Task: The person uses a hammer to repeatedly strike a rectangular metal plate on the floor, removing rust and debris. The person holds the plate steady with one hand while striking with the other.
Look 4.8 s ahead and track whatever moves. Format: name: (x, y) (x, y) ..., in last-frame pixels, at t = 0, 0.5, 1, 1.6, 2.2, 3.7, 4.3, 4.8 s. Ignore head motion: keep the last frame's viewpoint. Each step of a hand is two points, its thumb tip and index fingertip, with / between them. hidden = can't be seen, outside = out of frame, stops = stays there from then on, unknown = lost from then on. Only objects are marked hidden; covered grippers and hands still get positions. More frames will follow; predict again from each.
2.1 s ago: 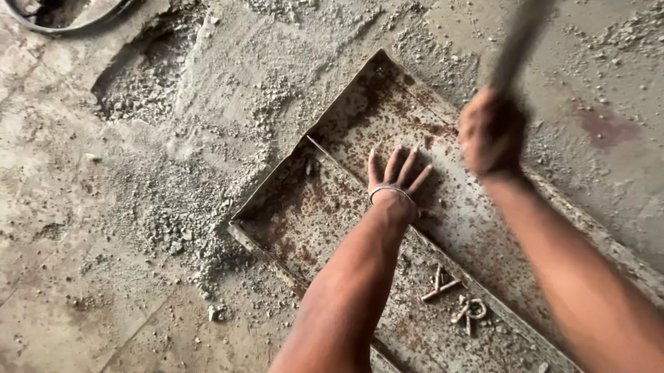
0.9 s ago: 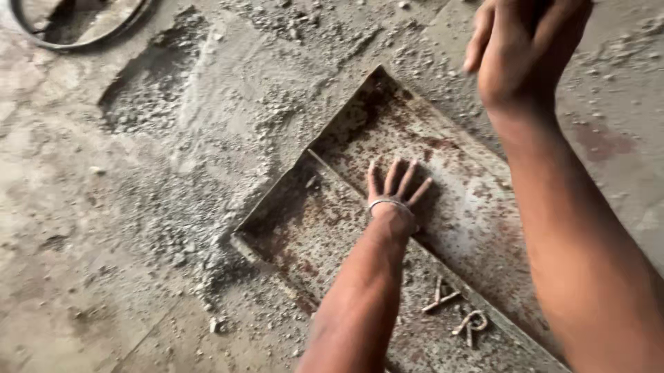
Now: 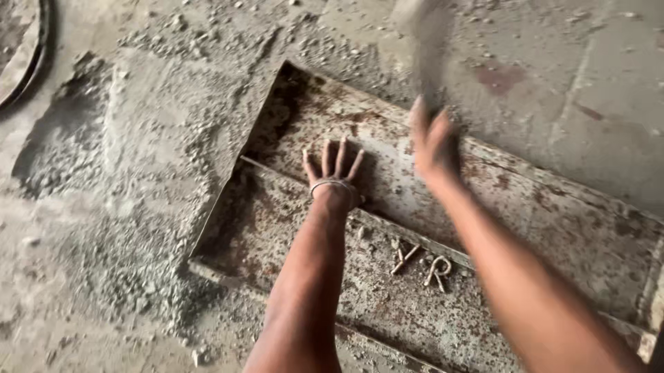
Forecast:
hammer: (431, 62) (611, 95) (530, 187) (563, 206) outside (639, 224) (654, 245) outside
rusty rectangular metal plate: (420, 236) (429, 239) (438, 240) (430, 238) (424, 231) stops
left hand: (369, 196)/(362, 149) (367, 197)/(360, 147) (445, 247)/(460, 198) (444, 241)/(456, 197) (435, 240)/(448, 197) (434, 232)/(455, 197) (427, 234)/(443, 192) (425, 233)/(446, 196)
right hand: (414, 89)/(424, 108) (589, 130)/(602, 150) (514, 224)/(517, 234) (558, 218)/(555, 231) outside/(642, 232) (613, 252)/(611, 269) (632, 263)/(621, 273) outside

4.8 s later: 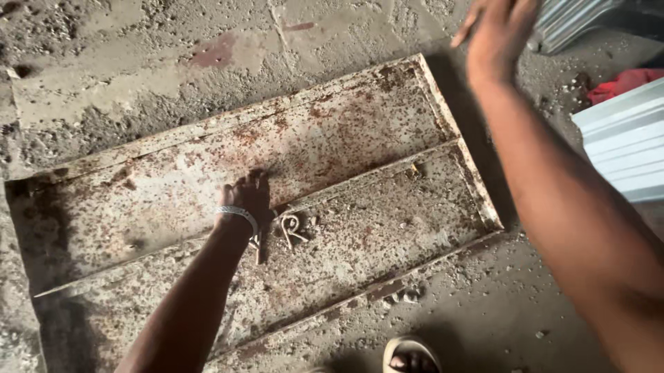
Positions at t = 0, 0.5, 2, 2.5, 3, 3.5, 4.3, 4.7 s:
hammer: (444, 55) (503, 15) (531, 9) (443, 78) (458, 73) (486, 78) (546, 89) (520, 89)
left hand: (274, 210)/(264, 170) (281, 208)/(263, 171) (275, 205)/(263, 174) (283, 208)/(268, 170) (273, 207)/(261, 172) (286, 215)/(266, 176) (298, 249)/(275, 197) (286, 252)/(274, 197)
right hand: outside (495, 15)/(482, 47) (527, 12)/(506, 46) (454, 115)/(463, 133) (460, 107)/(477, 91) (576, 22)/(554, 35) (508, 131)/(505, 135) (512, 133)/(508, 169)

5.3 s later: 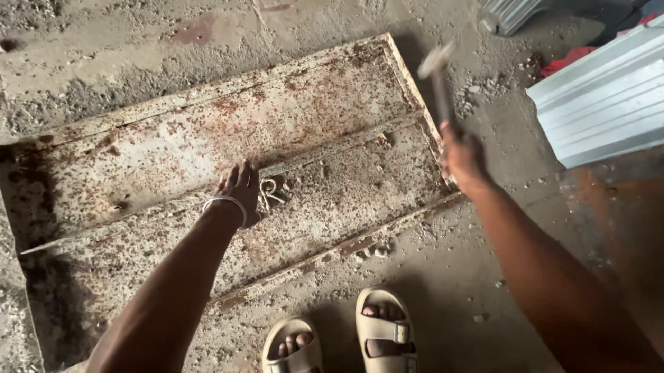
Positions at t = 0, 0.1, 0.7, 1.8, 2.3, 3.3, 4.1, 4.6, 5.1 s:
hammer: (442, 95) (498, 44) (415, 119) (450, 137) (446, 234) (530, 172) (536, 198) (439, 190) (427, 243)
rusty rectangular metal plate: (247, 174) (246, 174) (244, 176) (270, 167) (282, 164) (285, 158) (283, 165) (280, 164) (276, 166)
left hand: (263, 217)/(253, 165) (265, 216)/(253, 164) (270, 205)/(253, 164) (280, 191)/(271, 169) (315, 269)/(290, 222) (318, 262)/(293, 217) (320, 267)/(295, 221) (318, 263)/(298, 217) (315, 282)/(292, 220)
right hand: (444, 123)/(441, 139) (489, 80)/(478, 100) (422, 150)/(426, 165) (438, 157)/(437, 166) (449, 264)/(458, 273) (503, 223)/(509, 235) (492, 224)/(493, 246) (436, 241)/(447, 255) (430, 271)/(440, 274)

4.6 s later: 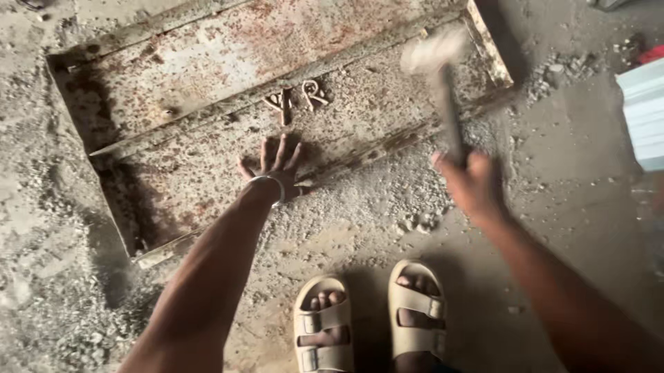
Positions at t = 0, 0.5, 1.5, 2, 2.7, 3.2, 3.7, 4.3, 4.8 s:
hammer: (448, 104) (435, 178) (643, 74) (480, 132) (513, 135) (507, 148) outside outside (537, 105)
left hand: (320, 187)/(304, 142) (314, 202)/(298, 143) (320, 193)/(301, 139) (315, 192)/(303, 141) (318, 195)/(302, 139) (320, 194)/(305, 136) (324, 191)/(305, 137) (322, 179)/(303, 136) (321, 177)/(306, 135)
right hand: (440, 160)/(451, 178) (436, 206)/(447, 211) (573, 116)/(567, 135) (485, 185)/(497, 193) (507, 183)/(518, 192) (502, 180)/(509, 182) (647, 60)/(646, 67) outside (522, 156)/(532, 167)

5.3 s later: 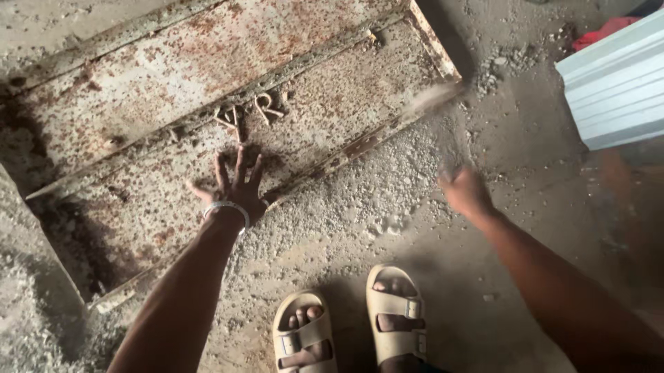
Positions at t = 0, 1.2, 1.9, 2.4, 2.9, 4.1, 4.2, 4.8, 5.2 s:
hammer: (443, 133) (464, 49) (416, 70) (336, 138) (315, 173) (363, 104) (360, 131) (345, 100) (276, 197)
rusty rectangular metal plate: (237, 92) (222, 74) (220, 79) (217, 75) (217, 81) (214, 82) (220, 82) (216, 80) (204, 82)
left hand: (283, 192)/(262, 155) (268, 185)/(233, 145) (257, 196)/(223, 145) (254, 201)/(217, 148) (218, 187)/(203, 156) (189, 193)/(179, 166) (191, 190)/(180, 165) (191, 201)/(177, 161) (186, 209)/(164, 168)
right hand: (454, 153)/(457, 165) (422, 85)/(414, 117) (396, 129)/(401, 156) (354, 189)/(368, 197) (334, 184)/(346, 203) (317, 134)/(324, 146) (302, 166)/(308, 176) (307, 127)/(315, 144) (302, 226)/(321, 231)

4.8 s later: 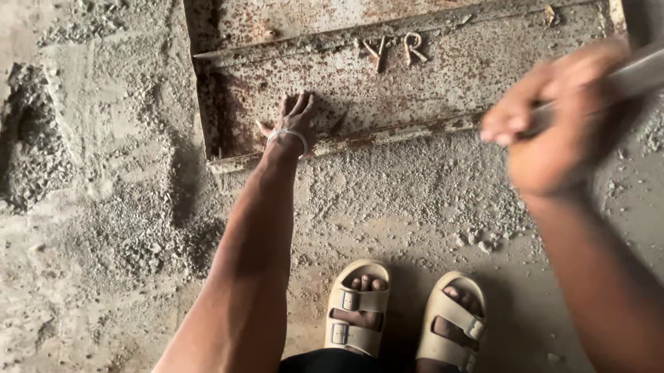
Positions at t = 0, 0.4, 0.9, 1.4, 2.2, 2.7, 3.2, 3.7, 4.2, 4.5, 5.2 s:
hammer: (633, 78) (402, 160) (594, 133) outside outside outside (562, 150) outside outside (613, 131) outside
rusty rectangular metal plate: (391, 27) (388, 24) (389, 26) (400, 19) (402, 24) (403, 20) (404, 25) (410, 24) stops
left hand: (314, 133)/(319, 92) (314, 138)/(310, 93) (319, 135)/(309, 96) (317, 126)/(324, 100) (354, 133)/(341, 98) (382, 146)/(363, 98) (374, 149)/(355, 99) (371, 154)/(367, 97) (372, 154)/(357, 99) stops
right hand: (562, 93)/(537, 117) (418, 198)/(430, 211) (501, 147)/(495, 165) (659, 96)/(623, 131) (613, 111)/(602, 142) (625, 144)/(619, 166) (526, 189)/(534, 209) (659, 119)/(651, 130) outside (585, 155)/(581, 167) (614, 135)/(609, 152)

